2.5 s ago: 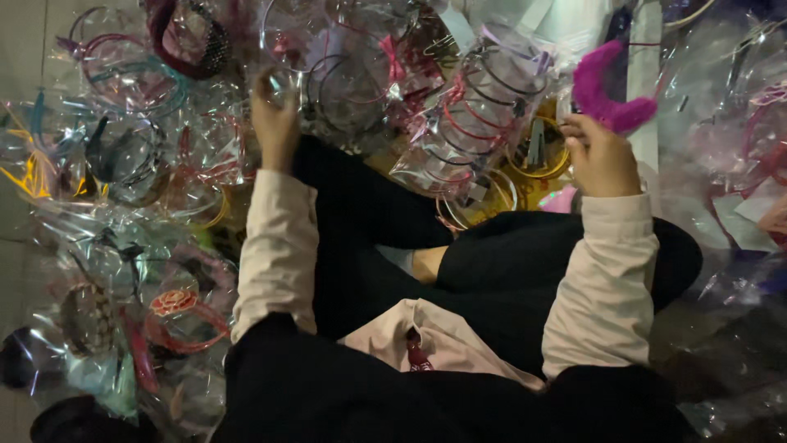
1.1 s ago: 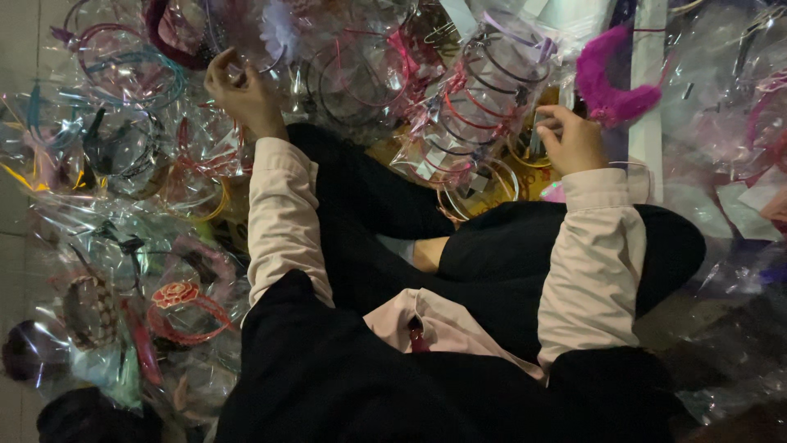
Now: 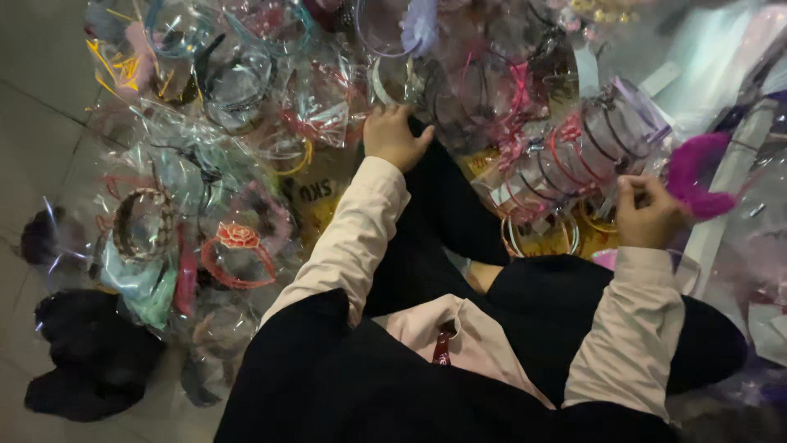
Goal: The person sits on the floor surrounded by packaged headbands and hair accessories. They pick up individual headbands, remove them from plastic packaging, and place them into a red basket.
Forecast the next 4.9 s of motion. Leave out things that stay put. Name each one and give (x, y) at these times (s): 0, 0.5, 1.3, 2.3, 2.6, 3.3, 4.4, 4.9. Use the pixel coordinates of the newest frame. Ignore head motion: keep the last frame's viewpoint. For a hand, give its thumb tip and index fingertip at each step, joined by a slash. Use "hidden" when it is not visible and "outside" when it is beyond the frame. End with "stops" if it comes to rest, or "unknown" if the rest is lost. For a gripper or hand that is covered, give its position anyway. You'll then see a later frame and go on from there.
left hand: (433, 129)/(412, 113) (436, 127)/(424, 114) (443, 115)/(430, 118) (444, 117)/(436, 121) (444, 119)/(432, 114) (441, 116)/(428, 118) (386, 39)/(389, 40) outside
right hand: (622, 178)/(623, 184) (547, 98)/(540, 91) (603, 21)/(581, 9) (706, 89)/(690, 72) (668, 91)/(651, 71) (557, 63)/(553, 51) (449, 179)/(443, 151) (426, 187)/(426, 162)

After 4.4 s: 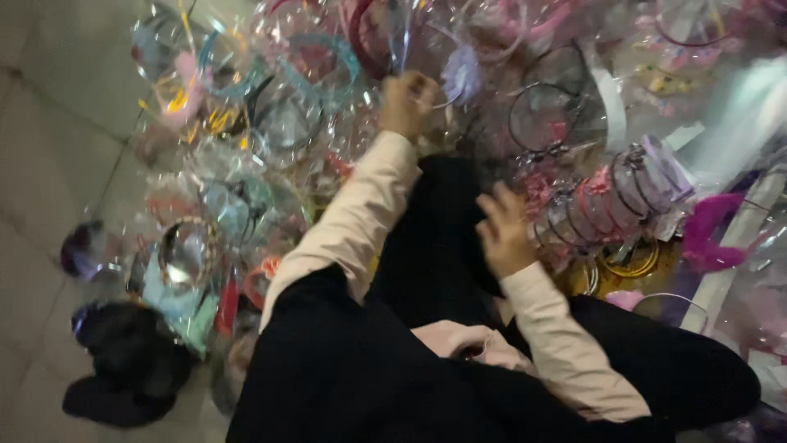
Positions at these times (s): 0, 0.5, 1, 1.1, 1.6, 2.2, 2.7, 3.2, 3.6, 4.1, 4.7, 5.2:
lilac bow headband in clear bag: outside outside outside outside outside outside (499, 100) (510, 107) stops
black bow headband in clear bag: outside outside outside outside outside outside (521, 87) (527, 57) stops
thin red headband in clear bag: hidden outside outside outside outside outside outside outside outside outside (500, 100) (518, 116)
left hand: (431, 87)/(434, 88) outside (337, 4)/(323, 0) (335, 7)/(314, 3) outside outside (494, 79)/(472, 39) outside outside outside (454, 109)/(458, 103) (513, 155)/(534, 139)
right hand: (483, 223)/(481, 198) (459, 227)/(460, 203) (462, 232)/(463, 209) (460, 235)/(462, 210) (461, 231)/(463, 207) (461, 232)/(463, 206) (463, 234)/(465, 208) (460, 235)/(462, 209) (460, 235)/(464, 209) (467, 232)/(469, 209) (512, 271)/(506, 261) (512, 265)/(512, 250)

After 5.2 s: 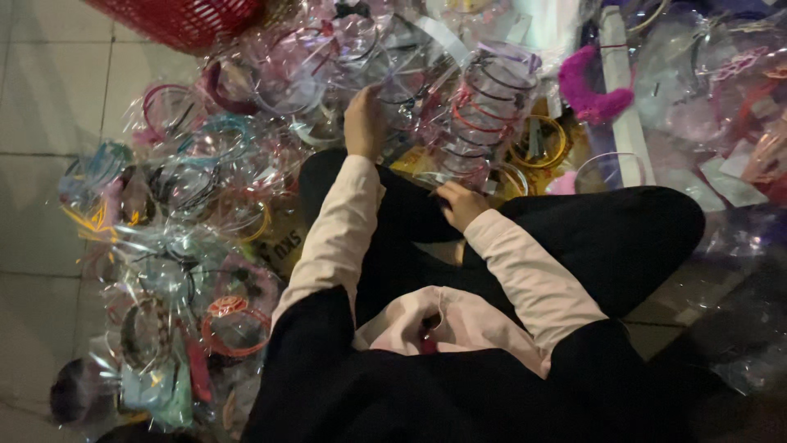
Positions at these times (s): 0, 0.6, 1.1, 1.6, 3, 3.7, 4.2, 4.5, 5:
lilac bow headband in clear bag: (384, 80) (364, 54) (321, 78) (456, 136) (461, 201) (454, 203) stops
left hand: (375, 108)/(382, 86) (371, 73)/(368, 53) (318, 111)/(308, 106) (421, 162)/(420, 157) (445, 162)/(443, 163) (438, 155)/(445, 153) (433, 155)/(438, 154) (447, 169)/(449, 159) (447, 169)/(455, 158)
right hand: (444, 207)/(434, 192) (437, 200)/(433, 185) (439, 191)/(434, 180) (439, 173)/(463, 136) (469, 165)/(465, 153) (468, 156)/(467, 160) (462, 168)/(464, 159) stops

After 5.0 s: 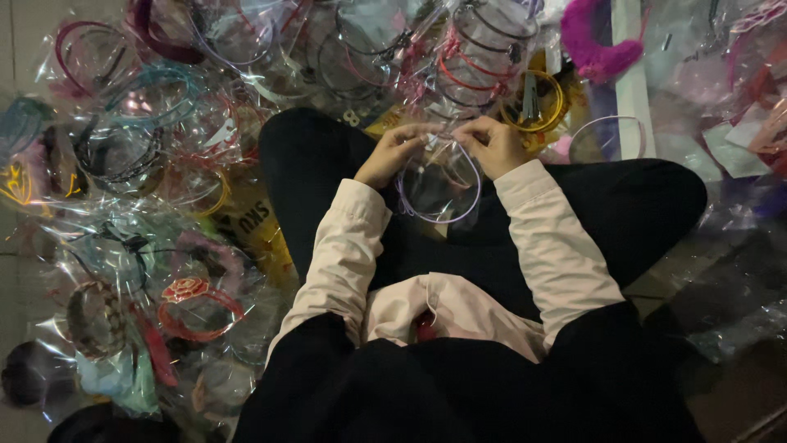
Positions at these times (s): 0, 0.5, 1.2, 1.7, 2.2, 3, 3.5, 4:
lilac bow headband in clear bag: (439, 180) (439, 177) (429, 185) (431, 184) (430, 184) (433, 180) (509, 81) (595, 57)
left hand: (432, 139)/(441, 125) (429, 137)/(435, 124) (406, 115)/(419, 107) (399, 119)/(414, 120) (418, 126)/(414, 108) (435, 135)/(419, 132) (510, 16)/outside outside
right hand: (452, 135)/(453, 131) (457, 126)/(454, 126) (470, 121)/(456, 111) (465, 136)/(452, 126) (457, 134)/(452, 117) (448, 144)/(448, 128) (536, 33)/(540, 31) outside/(660, 13)

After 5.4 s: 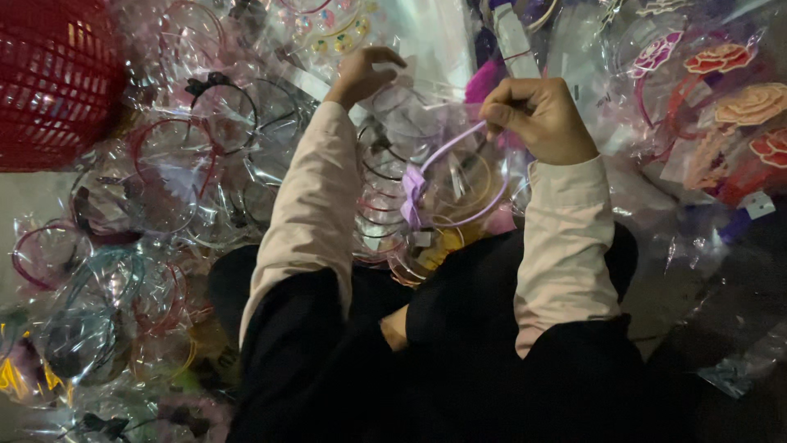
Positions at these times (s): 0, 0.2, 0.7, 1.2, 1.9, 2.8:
lilac bow headband in clear bag: (455, 172) (449, 176) (413, 198) (397, 195) (219, 142) (227, 144)
linked strip of bagged headbands: (391, 178) (398, 174) (399, 231) (398, 232) (288, 158) (285, 156)
left hand: (393, 73)/(405, 66) (399, 88)/(425, 72) (374, 98)/(421, 116) (377, 118)/(370, 104) (181, 156)/(198, 154) (188, 148)/(192, 157)
right hand: (480, 110)/(481, 121) (490, 106)/(489, 117) (437, 117)/(449, 122) (434, 117)/(446, 90) (417, 193)/(398, 179) (364, 191)/(336, 174)

